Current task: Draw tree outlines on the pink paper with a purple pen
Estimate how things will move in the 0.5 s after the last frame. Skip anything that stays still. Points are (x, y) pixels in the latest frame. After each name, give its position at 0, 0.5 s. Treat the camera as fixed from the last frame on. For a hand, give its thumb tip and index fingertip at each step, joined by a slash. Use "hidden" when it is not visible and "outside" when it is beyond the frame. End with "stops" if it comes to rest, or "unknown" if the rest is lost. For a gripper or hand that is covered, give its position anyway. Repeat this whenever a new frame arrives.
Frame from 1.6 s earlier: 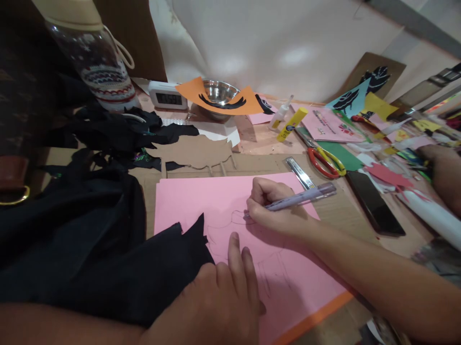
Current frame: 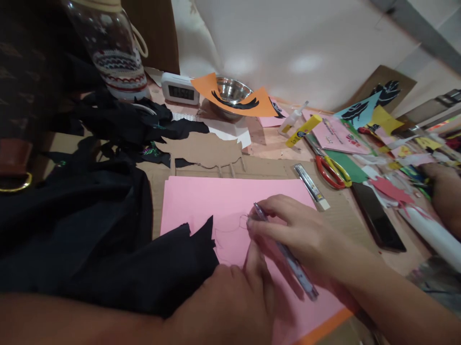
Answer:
purple pen: (286, 253) (277, 248)

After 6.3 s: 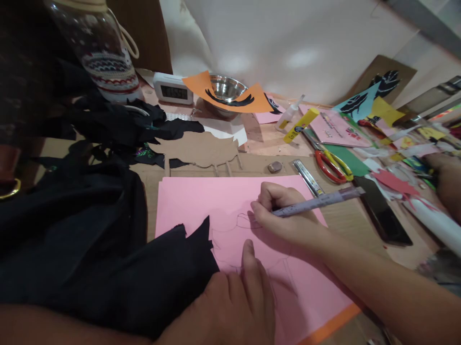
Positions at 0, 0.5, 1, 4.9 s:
purple pen: (309, 205) (309, 206) (310, 207) (325, 237)
right hand: (249, 206)/(271, 214) (253, 208)/(274, 216) (256, 211)/(275, 218) (268, 214)/(289, 225)

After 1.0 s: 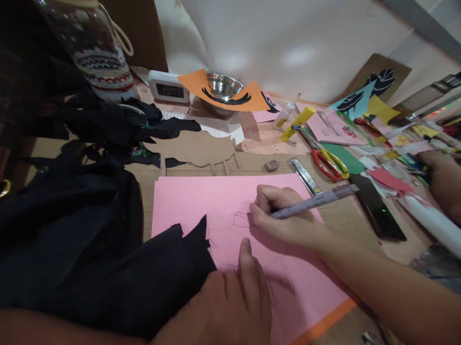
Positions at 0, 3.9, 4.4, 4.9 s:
purple pen: (306, 205) (321, 234) (321, 233) (345, 219)
right hand: (253, 209)/(272, 217) (266, 212)/(286, 223) (267, 210)/(287, 221) (285, 190)/(306, 206)

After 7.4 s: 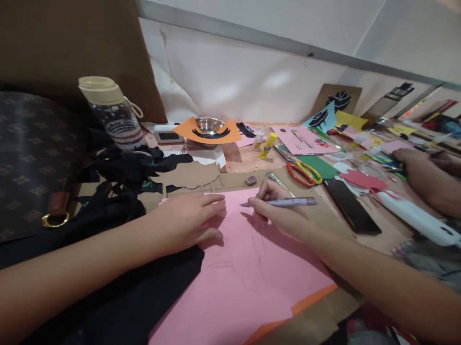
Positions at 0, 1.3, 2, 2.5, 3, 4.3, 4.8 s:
purple pen: (279, 203) (278, 206) (276, 208) (277, 206) (276, 207) (280, 211) (280, 212)
pink paper sheet with sketch: (234, 259) (232, 244) stops
left hand: (224, 237)/(225, 214) (222, 227)/(226, 217) stops
right hand: (241, 199)/(261, 203) (242, 198)/(260, 206) (241, 201)/(260, 207) (243, 197)/(259, 205) (241, 203)/(259, 208) (241, 210)/(262, 212) (244, 212)/(262, 215)

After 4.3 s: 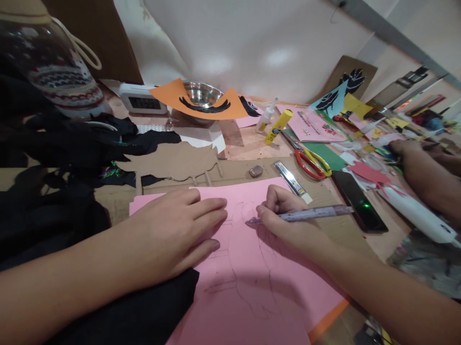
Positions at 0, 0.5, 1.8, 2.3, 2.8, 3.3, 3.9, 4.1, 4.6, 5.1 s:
purple pen: (300, 216) (301, 218) (299, 227) (299, 230) (300, 233) (301, 228) (300, 235) (300, 234) (299, 236) (301, 238)
right hand: (246, 211)/(273, 214) (251, 214)/(275, 219) (249, 222)/(273, 224) (250, 228)/(272, 231) (251, 235)/(273, 237) (249, 226)/(273, 231) (246, 240)/(274, 237) (247, 235)/(273, 233) (248, 240)/(273, 238) (249, 247)/(275, 243)

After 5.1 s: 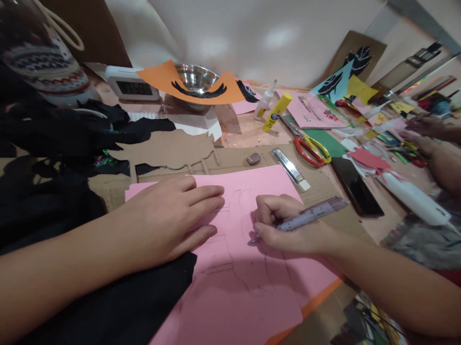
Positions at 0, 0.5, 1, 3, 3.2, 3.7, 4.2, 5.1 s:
purple pen: (297, 221) (299, 222) (300, 223) hidden (395, 307) (310, 261) stops
pink paper sheet with sketch: (235, 251) (235, 251) (235, 251) hidden (223, 245) (218, 242) stops
right hand: (246, 232)/(271, 227) (249, 236)/(273, 232) (257, 237)/(277, 234) unknown

